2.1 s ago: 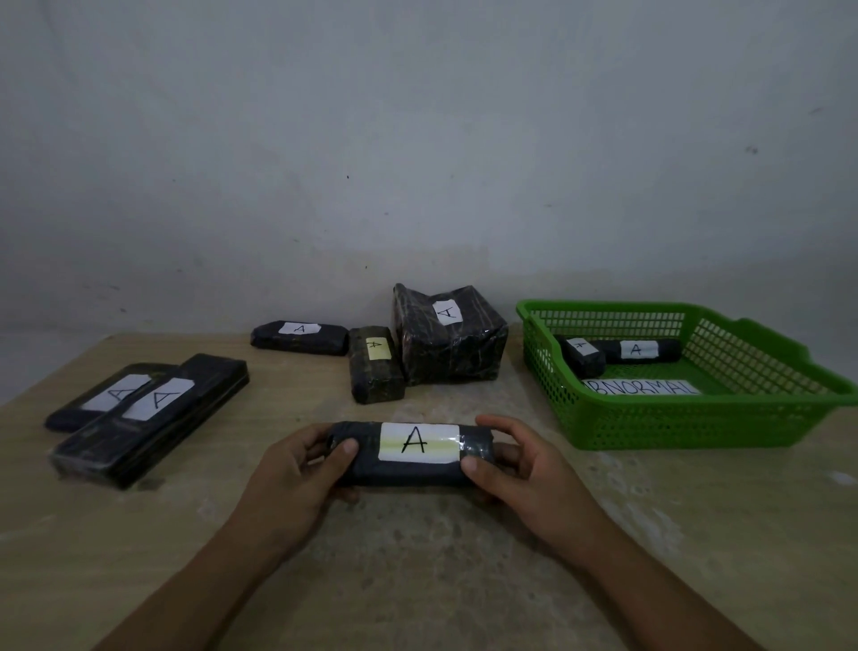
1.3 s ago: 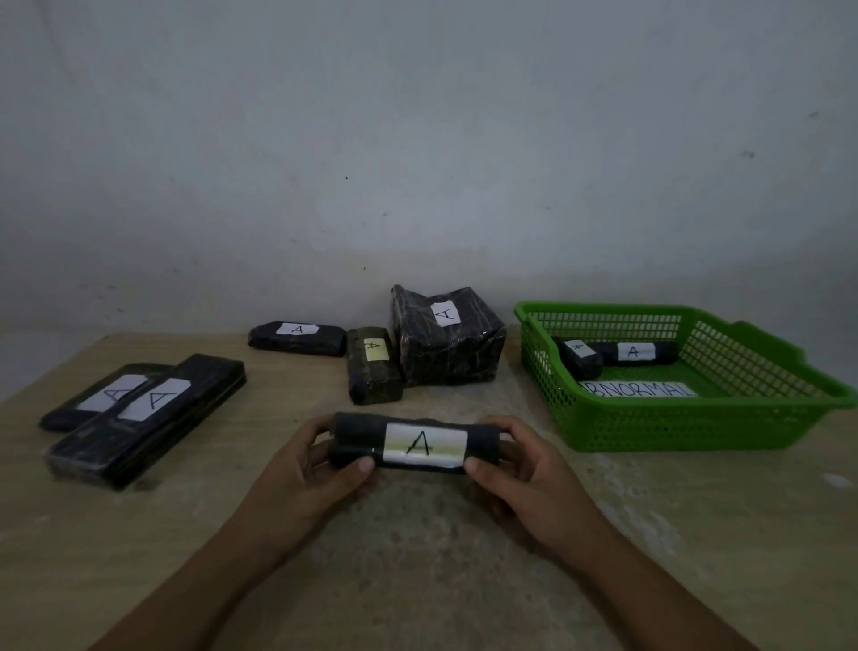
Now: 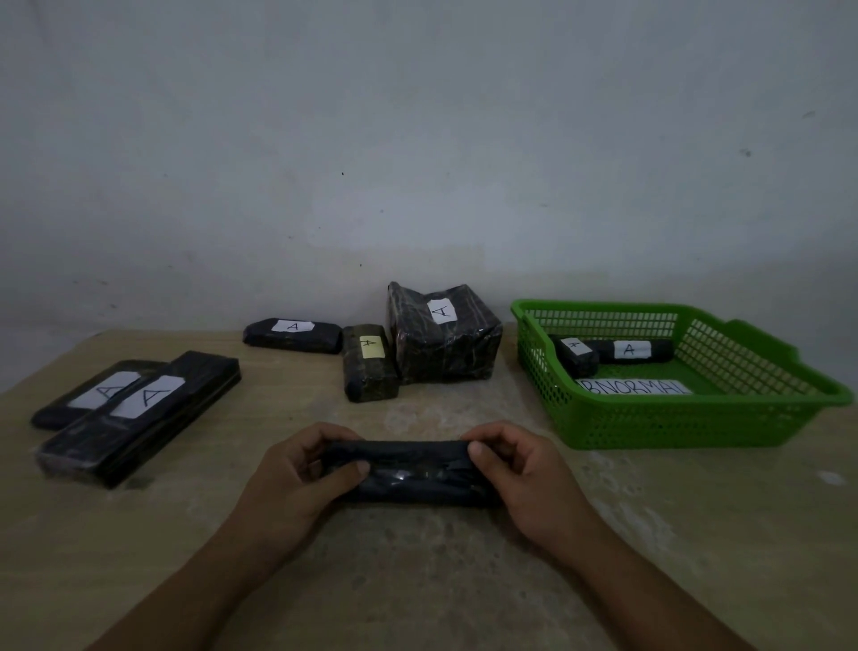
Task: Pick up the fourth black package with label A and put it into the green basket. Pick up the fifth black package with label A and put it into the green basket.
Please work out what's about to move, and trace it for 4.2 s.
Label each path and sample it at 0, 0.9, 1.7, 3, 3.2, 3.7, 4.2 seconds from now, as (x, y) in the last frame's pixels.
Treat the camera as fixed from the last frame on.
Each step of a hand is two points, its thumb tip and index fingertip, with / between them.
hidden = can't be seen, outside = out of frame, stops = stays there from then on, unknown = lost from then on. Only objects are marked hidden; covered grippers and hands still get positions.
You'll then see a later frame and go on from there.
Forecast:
slim black package with white A label: (412, 472) (567, 385) (666, 359) (634, 368) stops
left hand: (364, 471)/(368, 450) (537, 407)/(526, 362) (574, 363)/(560, 328) (465, 367)/(457, 348) (360, 376)/(357, 364) (226, 400)/(225, 379) (253, 409)/(254, 381)
right hand: (471, 449)/(462, 447) (578, 401)/(557, 353) (688, 369)/(676, 361) (615, 309)/(628, 309) (499, 329)/(520, 331) (294, 380)/(307, 354) (305, 352)/(317, 327)

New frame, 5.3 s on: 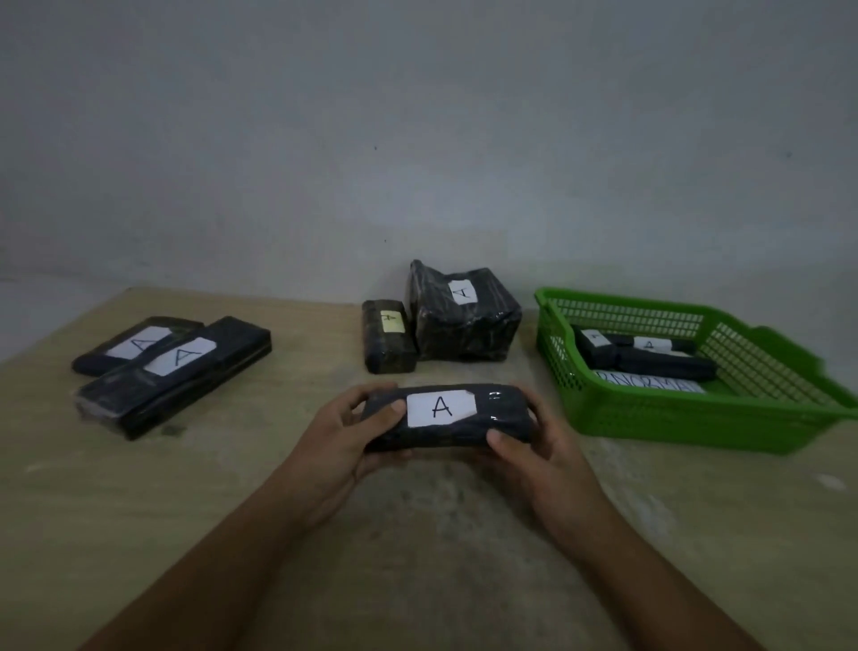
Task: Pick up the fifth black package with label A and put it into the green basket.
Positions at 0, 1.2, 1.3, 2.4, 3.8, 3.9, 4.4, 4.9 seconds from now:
flat rounded black package with white A label: (446, 416) (450, 430) (449, 434) (438, 429) (440, 424) (441, 426) (444, 431) (443, 437)
left hand: (401, 409)/(403, 391) (415, 423)/(416, 401) (408, 400)/(416, 405) (397, 417)/(400, 396) (402, 426)/(396, 383) (405, 426)/(398, 388) (394, 412)/(404, 407) (409, 432)/(410, 408)
right hand: (481, 439)/(493, 388) (502, 419)/(490, 421) (499, 424)/(490, 421) (480, 451)/(486, 407) (482, 455)/(490, 402) (484, 452)/(492, 405) (495, 426)/(492, 416) (495, 423)/(491, 422)

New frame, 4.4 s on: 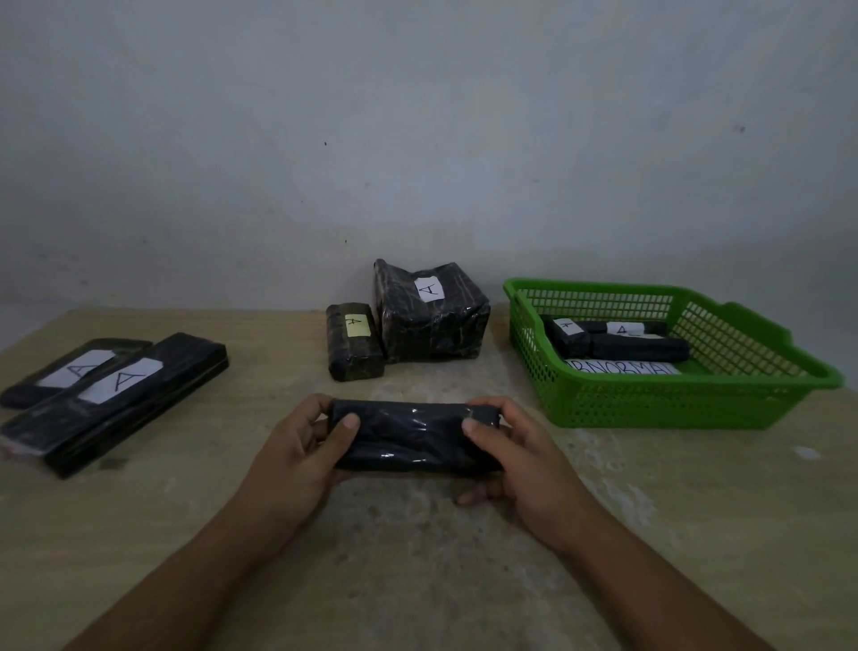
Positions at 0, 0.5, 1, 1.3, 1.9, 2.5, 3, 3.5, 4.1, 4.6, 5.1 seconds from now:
flat rounded black package with white A label: (413, 436) (412, 443) (418, 416) (415, 426) (419, 427) (425, 437) (417, 452) (427, 440) (552, 360) (662, 299) (597, 321)
left hand: (355, 422)/(367, 415) (372, 442)/(373, 416) (378, 439)/(369, 391) (368, 437)/(358, 387) (360, 427)/(372, 407) (362, 418)/(381, 411) (365, 425)/(377, 425) (362, 426)/(367, 404) (470, 350)/(451, 334) (564, 305)/(562, 300) (556, 354)/(551, 333)
right hand: (464, 427)/(460, 416) (464, 424)/(461, 423) (483, 413)/(482, 410) (467, 449)/(474, 396) (467, 438)/(469, 405) (480, 414)/(463, 411) (459, 432)/(455, 436) (471, 419)/(474, 411) (577, 409)/(582, 334) (684, 324)/(686, 289) (610, 330)/(629, 328)

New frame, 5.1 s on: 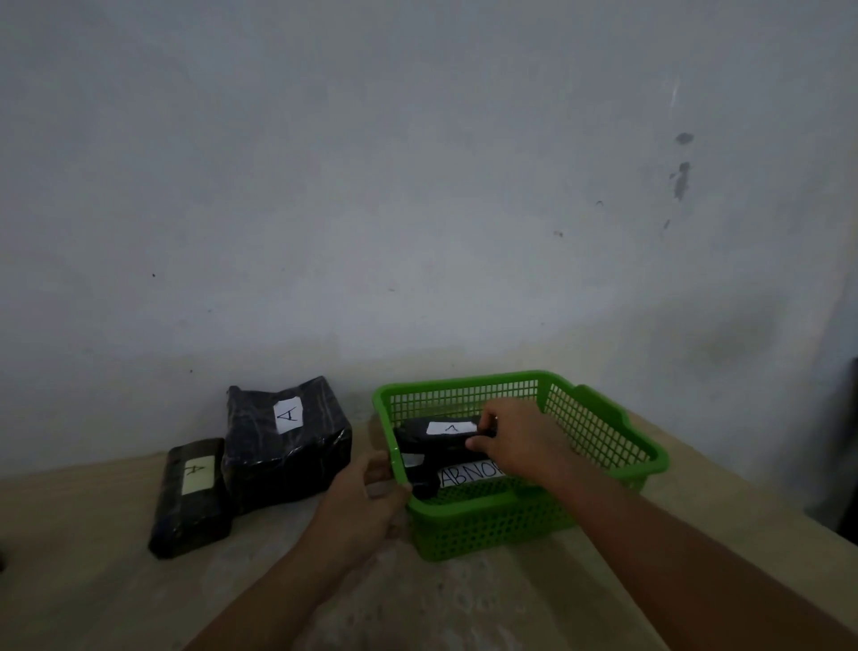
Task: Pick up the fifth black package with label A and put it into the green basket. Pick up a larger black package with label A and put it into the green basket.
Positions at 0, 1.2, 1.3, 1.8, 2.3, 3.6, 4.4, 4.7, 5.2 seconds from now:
flat rounded black package with white A label: (449, 438) (482, 483) (489, 476) (490, 460) (495, 465) stops
large black box-shaped package with A label: (287, 442) (287, 442) (287, 442) (287, 442) (287, 442) (287, 442) (287, 434) (280, 420) (157, 639)
left hand: (407, 487)/(404, 460) (409, 488)/(402, 460) (408, 488)/(403, 461) (407, 489)/(401, 459) (407, 487)/(402, 457) (222, 526)/(222, 504) (97, 559)/(104, 536) (78, 558)/(86, 539) outside/(84, 617)
right hand: (467, 441)/(484, 436) (522, 487)/(512, 467) (530, 471)/(521, 452) (523, 462)/(513, 445) (522, 467)/(512, 446) (384, 436)/(394, 426) (274, 433)/(336, 442) (277, 437)/(333, 417) (230, 645)/(265, 555)

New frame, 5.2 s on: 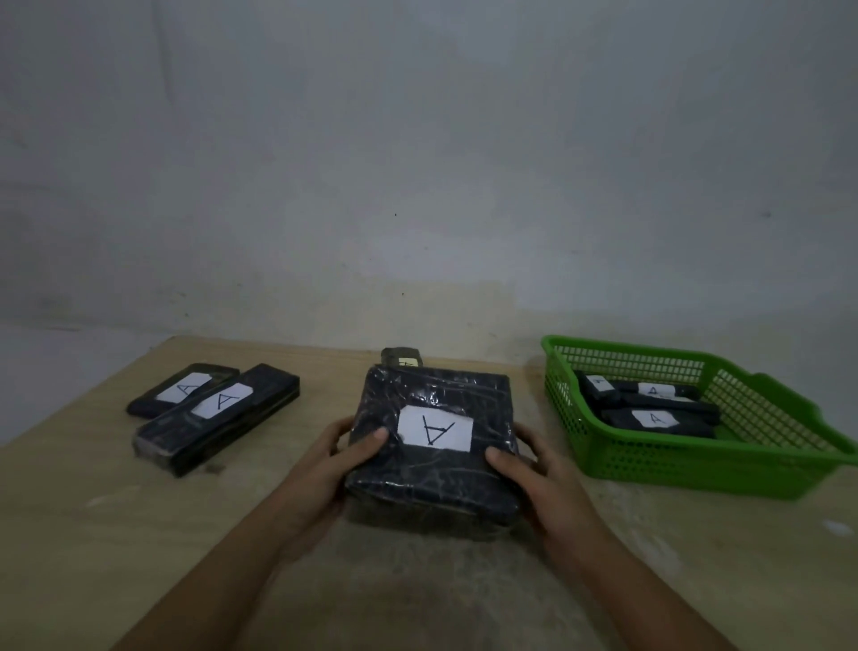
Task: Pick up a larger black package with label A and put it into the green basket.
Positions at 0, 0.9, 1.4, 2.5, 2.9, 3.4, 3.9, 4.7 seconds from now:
large black box-shaped package with A label: (434, 446) (452, 460) (439, 477) (425, 451) (471, 448) (445, 444) (515, 409) (781, 380)
left hand: (383, 439)/(384, 424) (398, 454)/(392, 412) (402, 465)/(398, 446) (359, 420)/(392, 440) (386, 469)/(377, 404) (424, 491)/(401, 422) (493, 468)/(474, 396) (609, 420)/(592, 399)
right hand: (486, 460)/(492, 421) (500, 465)/(489, 450) (481, 538)/(505, 416) (479, 498)/(488, 444) (526, 442)/(518, 464) (496, 484)/(489, 445) (591, 443)/(608, 392) (779, 406)/outside

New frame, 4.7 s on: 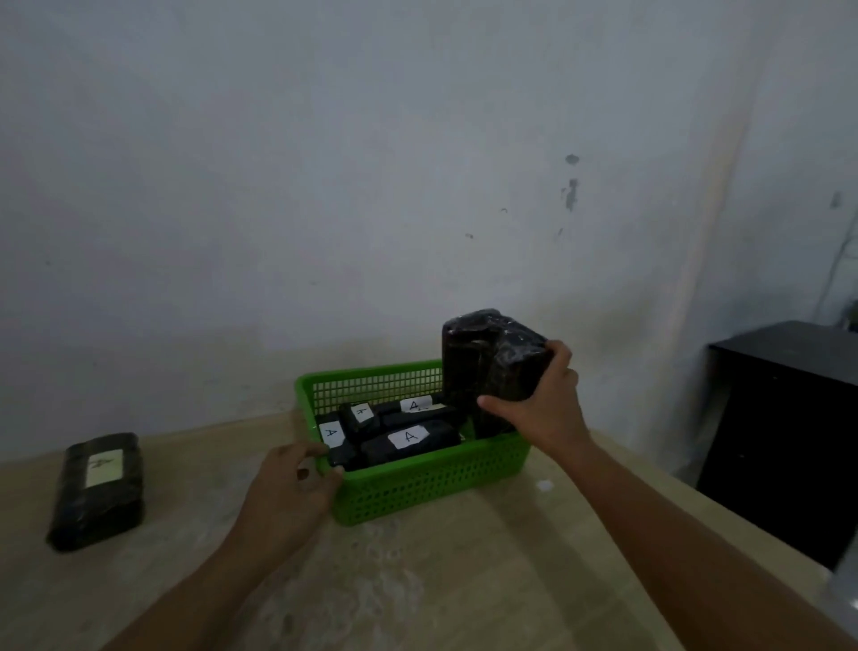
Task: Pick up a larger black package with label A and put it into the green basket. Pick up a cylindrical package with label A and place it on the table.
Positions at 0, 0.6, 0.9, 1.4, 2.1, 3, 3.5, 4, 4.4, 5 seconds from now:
large black box-shaped package with A label: (495, 372) (487, 388) stops
cylindrical dark package with yellow A label: (97, 490) (97, 490) (97, 490) (97, 490) (97, 490) (65, 504) (77, 633) (91, 643) outside (89, 641)
left hand: (339, 465)/(327, 444) (340, 465)/(331, 447) (341, 467)/(331, 440) (306, 484)/(298, 466) outside outside outside outside outside/(10, 636) outside/(4, 632)
right hand: (476, 405)/(539, 348) (462, 418)/(531, 373) (477, 421)/(555, 374) (403, 442)/(422, 425) (60, 566)/(118, 521) (68, 569)/(112, 498) (152, 647)/(175, 548) (185, 622)/(175, 569) (195, 579)/(164, 598) (183, 601)/(159, 588)

